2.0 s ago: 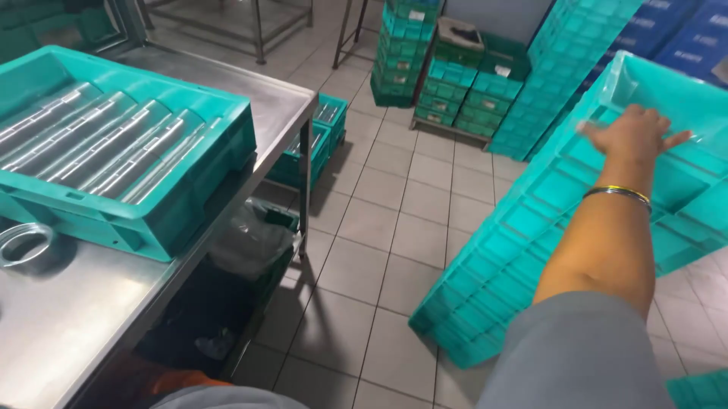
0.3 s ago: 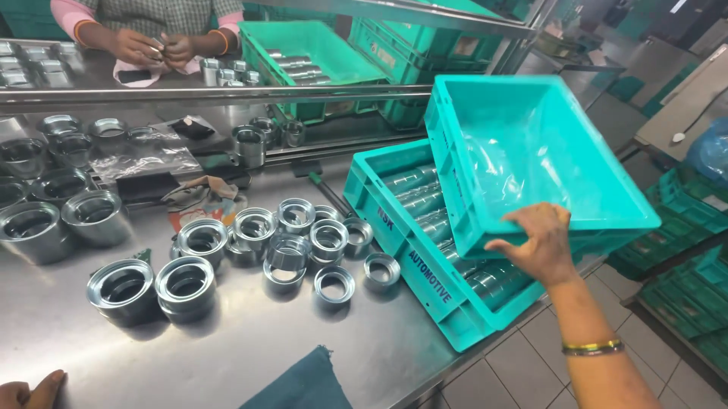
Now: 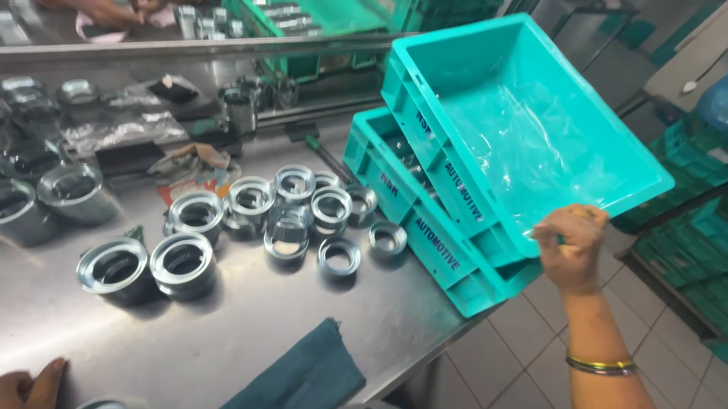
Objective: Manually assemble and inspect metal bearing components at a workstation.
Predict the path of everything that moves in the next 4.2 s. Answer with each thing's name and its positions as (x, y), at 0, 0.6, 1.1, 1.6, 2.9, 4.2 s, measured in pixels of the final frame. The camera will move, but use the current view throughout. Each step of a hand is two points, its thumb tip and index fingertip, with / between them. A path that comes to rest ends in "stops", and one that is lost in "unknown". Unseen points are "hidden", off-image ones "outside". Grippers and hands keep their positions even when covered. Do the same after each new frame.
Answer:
turquoise plastic crate with clear liner: (523, 139) (496, 161) stops
bunch of small steel rings: (305, 227) (305, 227) (300, 233) (297, 242) (519, 187) (523, 198)
left hand: (58, 351)/(31, 378) (56, 383)/outside (62, 373)/(35, 408) (80, 366)/(50, 393) (7, 379)/outside (56, 366)/(35, 376)
right hand: (533, 224)/(537, 236) (376, 250)/(378, 230) (300, 267)/(288, 243) (305, 283)/(295, 262) (512, 180)/(507, 187) (296, 220)/(269, 213)

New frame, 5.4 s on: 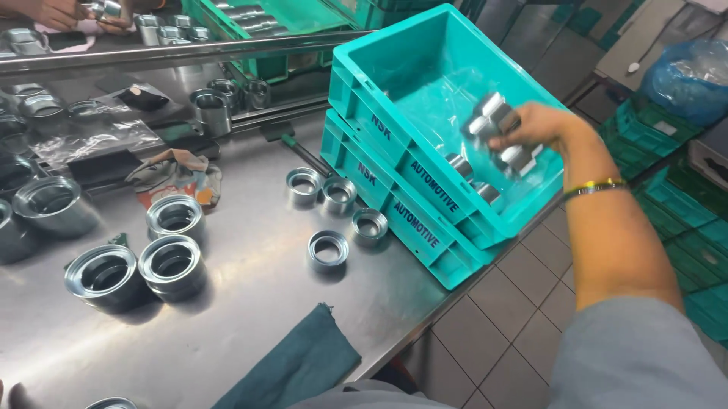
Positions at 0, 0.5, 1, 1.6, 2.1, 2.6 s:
bunch of small steel rings: (503, 136) (475, 141) stops
bunch of stacked steel bearing rings: (174, 244) (174, 244) (172, 235) (217, 216) (491, 83) (493, 131)
right hand: (493, 142)/(494, 134) (411, 110)/(412, 106) (194, 245)/(159, 249) (230, 246)/(216, 232) (479, 103)/(482, 85) (479, 110)/(489, 110)

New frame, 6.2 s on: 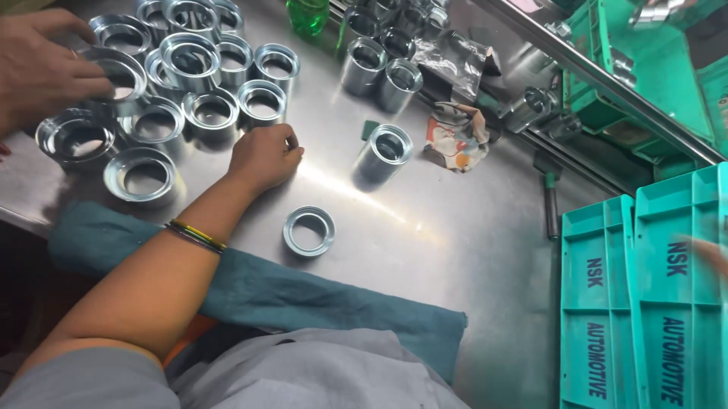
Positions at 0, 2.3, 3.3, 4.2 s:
shiny steel bearing ring: (308, 232) hidden (416, 162) (434, 174)
left hand: (300, 152)/(292, 148) (353, 245)/(342, 220) (401, 192)/(414, 150) (411, 204)/(424, 163)
right hand: (611, 227)/(616, 178) (600, 214)/(600, 196) (441, 160)/(402, 159) (449, 175)/(428, 166)

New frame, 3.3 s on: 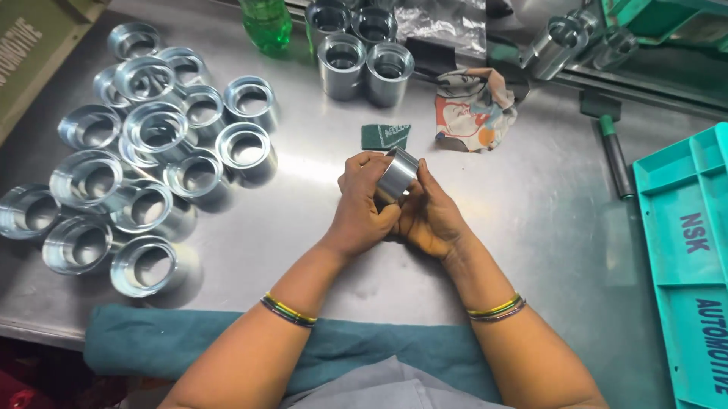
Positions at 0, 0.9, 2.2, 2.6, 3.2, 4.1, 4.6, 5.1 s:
shiny steel bearing ring: (397, 175) (418, 189) (395, 228) (579, 206) stops
shiny steel bearing ring: (246, 153) (246, 153) (246, 153) (345, 182) (422, 226) (423, 218) (420, 213) (426, 208)
left hand: (392, 209)/(393, 159) (406, 219)/(409, 171) (379, 163)/(362, 160) (371, 197)/(353, 185) (417, 251)/(431, 206) (416, 246)/(427, 203) (424, 242)/(427, 210) (414, 244)/(427, 199)
right hand: (428, 162)/(386, 169) (438, 181)/(416, 171) (416, 223)/(409, 227) (494, 193)/(501, 180) (443, 207)/(426, 194) (441, 207)/(428, 191) (453, 200)/(409, 206) (458, 198)/(423, 205)

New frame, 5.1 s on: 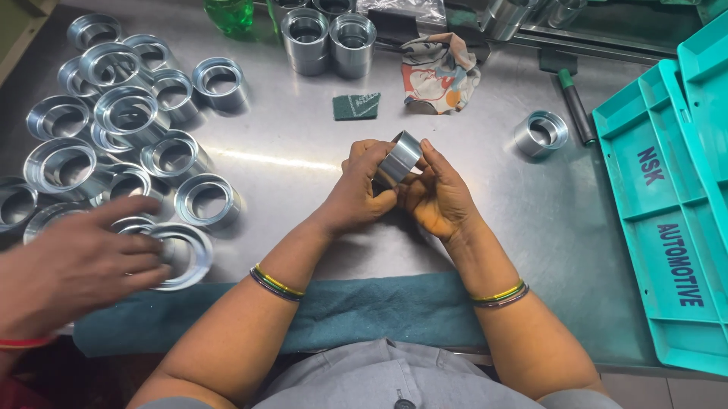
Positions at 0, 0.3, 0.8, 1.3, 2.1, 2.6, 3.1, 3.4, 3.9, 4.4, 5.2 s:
shiny steel bearing ring: (399, 158) (397, 160) (400, 164) (394, 163) (395, 159) (391, 158) (395, 156) (395, 154) (418, 161) (419, 155) (409, 149)
left hand: (391, 195)/(399, 150) (406, 194)/(406, 155) (387, 168)/(401, 158) (380, 166)/(395, 166) (406, 175)/(405, 166) (401, 181)/(403, 158) (403, 185)/(408, 157) (404, 186)/(410, 161) (414, 201)/(425, 172) (413, 176)/(428, 173) (412, 179)/(416, 160)
right hand: (429, 145)/(397, 158) (427, 142)/(394, 155) (422, 145)/(387, 169) (421, 145)/(388, 161) (425, 144)/(389, 165) (400, 166)/(392, 150) (404, 169)/(400, 148) (403, 172)/(401, 145) (419, 185)/(416, 125) (407, 190)/(418, 125) (426, 162)/(417, 120)

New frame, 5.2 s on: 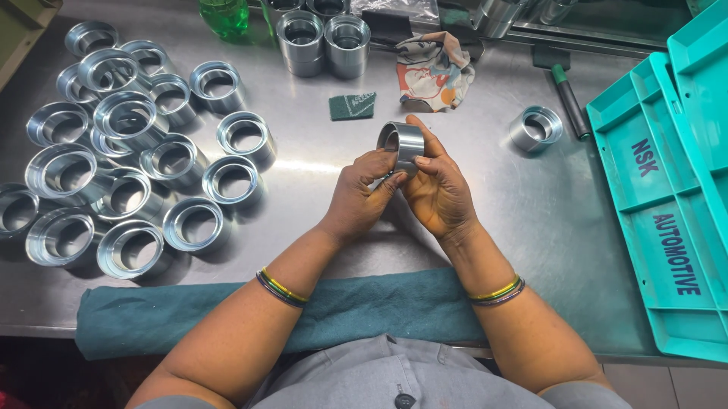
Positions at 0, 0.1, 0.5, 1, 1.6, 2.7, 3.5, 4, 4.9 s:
shiny steel bearing ring: (402, 148) (401, 147) (402, 148) (382, 147) (370, 165) (368, 171) (375, 162) (366, 173) (369, 173)
left hand: (405, 177)/(409, 158) (406, 178)/(410, 159) (405, 179)/(411, 160) (389, 153)/(396, 144) (355, 177)/(366, 160) (356, 178)/(366, 157) (371, 162)/(376, 148) (358, 167)/(362, 143) (355, 171)/(361, 148)
right hand: (419, 160)/(409, 119) (420, 160)/(410, 119) (422, 162)/(411, 120) (407, 153)/(394, 127) (387, 166)/(383, 147) (378, 180)/(377, 173) (394, 179)/(379, 161) (388, 180)/(379, 176) (388, 170)/(380, 175)

